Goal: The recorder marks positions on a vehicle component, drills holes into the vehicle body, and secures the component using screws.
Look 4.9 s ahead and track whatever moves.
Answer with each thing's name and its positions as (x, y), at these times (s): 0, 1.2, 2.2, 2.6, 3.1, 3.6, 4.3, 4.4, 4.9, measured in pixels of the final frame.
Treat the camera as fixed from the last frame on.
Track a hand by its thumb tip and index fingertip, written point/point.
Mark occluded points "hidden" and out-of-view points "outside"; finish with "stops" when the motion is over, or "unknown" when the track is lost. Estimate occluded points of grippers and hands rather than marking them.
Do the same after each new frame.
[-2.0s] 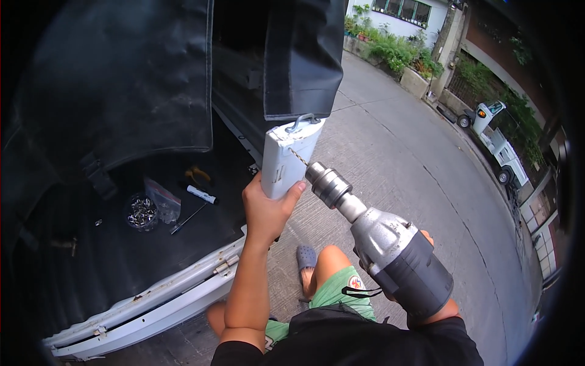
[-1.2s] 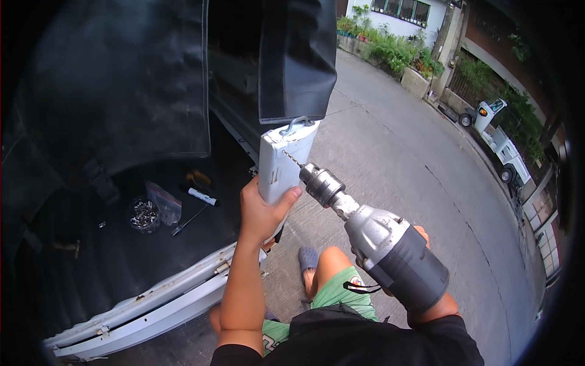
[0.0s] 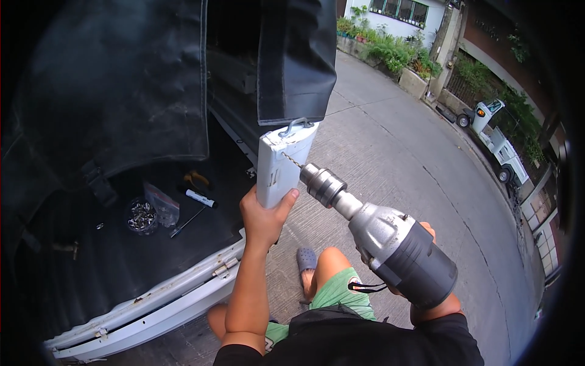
black and silver cordless drill: (393, 242) (370, 258) (378, 247) (376, 248) (365, 252) (361, 248) (387, 231) (389, 231) (394, 254)
right hand: (362, 259)/(367, 227) (347, 262)/(353, 232) (350, 259)/(354, 229) (357, 264)/(359, 228) (341, 267)/(347, 230) (358, 265)/(361, 229) (350, 268)/(352, 237) (354, 266)/(355, 243) (349, 269)/(362, 232)

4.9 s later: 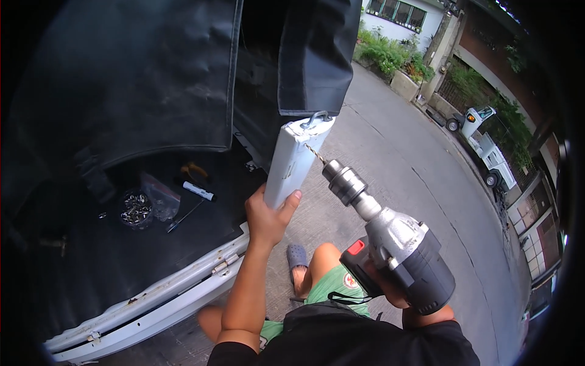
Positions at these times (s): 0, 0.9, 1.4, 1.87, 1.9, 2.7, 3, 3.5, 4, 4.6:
black and silver cordless drill: (402, 248) (394, 235) (369, 246) (380, 258) (376, 259) (402, 236) (399, 229) (395, 230) (392, 233) (388, 237)
left hand: (298, 191)/(288, 184) (328, 243)/(294, 218) (333, 268)/(328, 247) (335, 265)/(307, 239) (323, 257)/(291, 232) (302, 184)/(282, 178) (298, 186)/(280, 175) (300, 185)/(281, 173) (295, 194)/(285, 189) (291, 196)/(284, 189)
right hand: (359, 263)/(371, 227) (360, 259)/(370, 240) (351, 271)/(356, 242) (339, 272)/(346, 260) (337, 272)/(346, 261) (362, 267)/(372, 242) (363, 264)/(370, 238) (361, 265)/(371, 240) (358, 263)/(367, 244) (356, 262)/(362, 242)

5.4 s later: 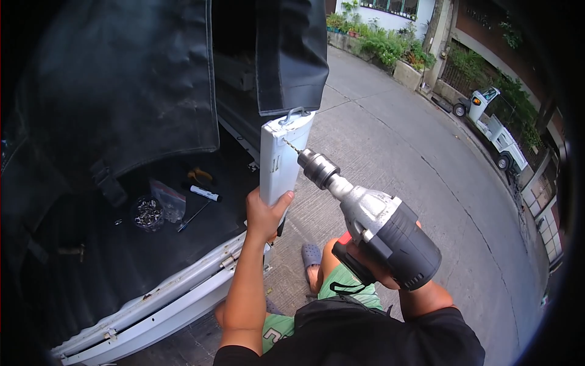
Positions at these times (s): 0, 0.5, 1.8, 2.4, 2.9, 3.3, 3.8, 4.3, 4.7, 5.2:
black and silver cordless drill: (378, 221) (379, 220) (375, 224) (379, 222) (376, 224) (376, 221) (380, 229) (379, 229) (375, 231) (368, 228)
right hand: (351, 246)/(356, 225) (347, 248)/(350, 227) (346, 252)/(353, 226) (350, 253)/(355, 223) (347, 254)/(354, 226) (345, 254)/(351, 229) (348, 251)/(353, 223) (349, 244)/(354, 212) (345, 247)/(350, 209) (349, 242)/(354, 201)

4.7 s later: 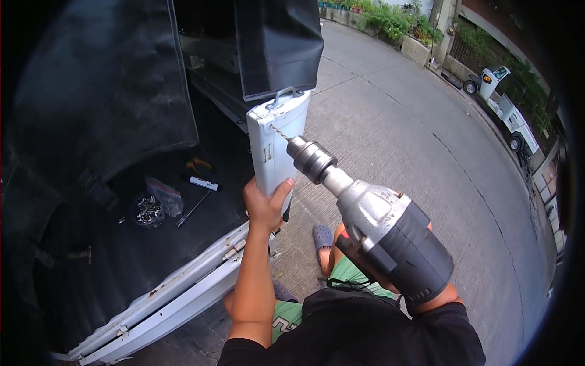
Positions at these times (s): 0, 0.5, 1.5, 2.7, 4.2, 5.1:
black and silver cordless drill: (384, 224) (376, 222) (374, 215) (359, 225) (367, 215) (374, 209)
right hand: (350, 241)/(356, 200) (354, 237)/(360, 190) (355, 241)/(359, 199) (350, 245)/(355, 190) (354, 243)/(358, 188) (360, 241)/(360, 187)

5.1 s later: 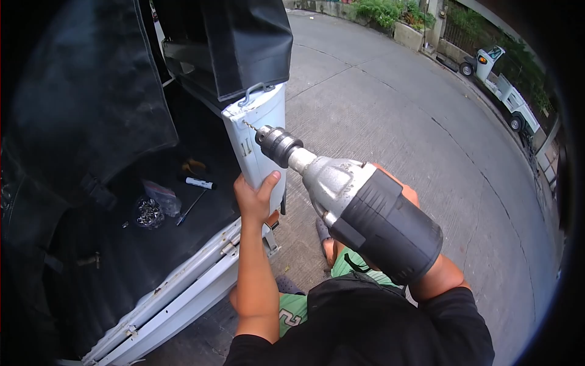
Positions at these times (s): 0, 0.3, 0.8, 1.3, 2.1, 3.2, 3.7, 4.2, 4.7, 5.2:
black and silver cordless drill: (355, 195) (353, 198) (372, 199) (363, 204) (352, 206) (350, 204) (352, 201) (353, 201) (347, 196) (371, 200)
right hand: (342, 228)/(339, 174) (342, 228)/(340, 177) (342, 229)/(347, 204) (340, 223)/(341, 186) (337, 228)/(336, 176) (338, 226)/(336, 176) (339, 232)/(338, 177) (339, 229)/(338, 176) (340, 235)/(336, 175) (351, 226)/(352, 194)

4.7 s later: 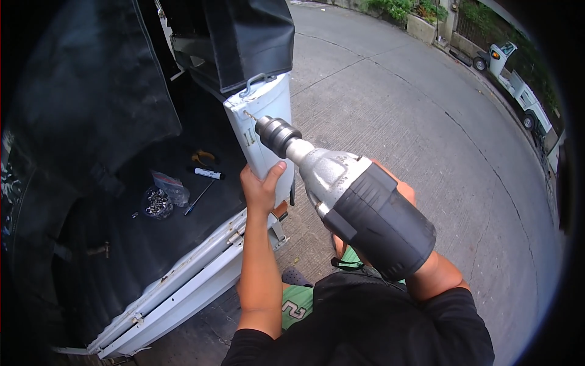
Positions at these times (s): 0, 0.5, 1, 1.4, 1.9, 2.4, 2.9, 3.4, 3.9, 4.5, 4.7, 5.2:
black and silver cordless drill: (348, 188) (376, 192) (372, 200) (376, 195) (375, 197) (353, 218) (357, 199) (269, 262) (123, 271) (114, 246) stops
small silver screw fastener: (134, 215) (134, 215) (134, 215) (134, 215) (134, 215) (134, 215) (134, 215) (134, 215) (134, 215) (141, 220) (144, 222) (150, 227)
left hand: (281, 160)/(275, 155) (282, 164)/(276, 157) (281, 164)/(275, 155) (284, 163)/(278, 156) (282, 164)/(276, 157) (280, 165)/(274, 161) (287, 158)/(278, 153) (328, 293)/(295, 269) (148, 298)/(137, 301) (132, 219)/(125, 211) (138, 222)/(137, 216) (154, 238)/(151, 234)
right hand: (340, 227)/(338, 166) (355, 219)/(356, 186) (345, 213)/(347, 170) (344, 209)/(350, 166) (341, 227)/(345, 196) (333, 225)/(334, 171) (349, 219)/(349, 163) (277, 300)/(258, 245) (282, 351)/(260, 357) (215, 212)/(212, 204) (216, 208)/(213, 202) (192, 185)/(187, 180)

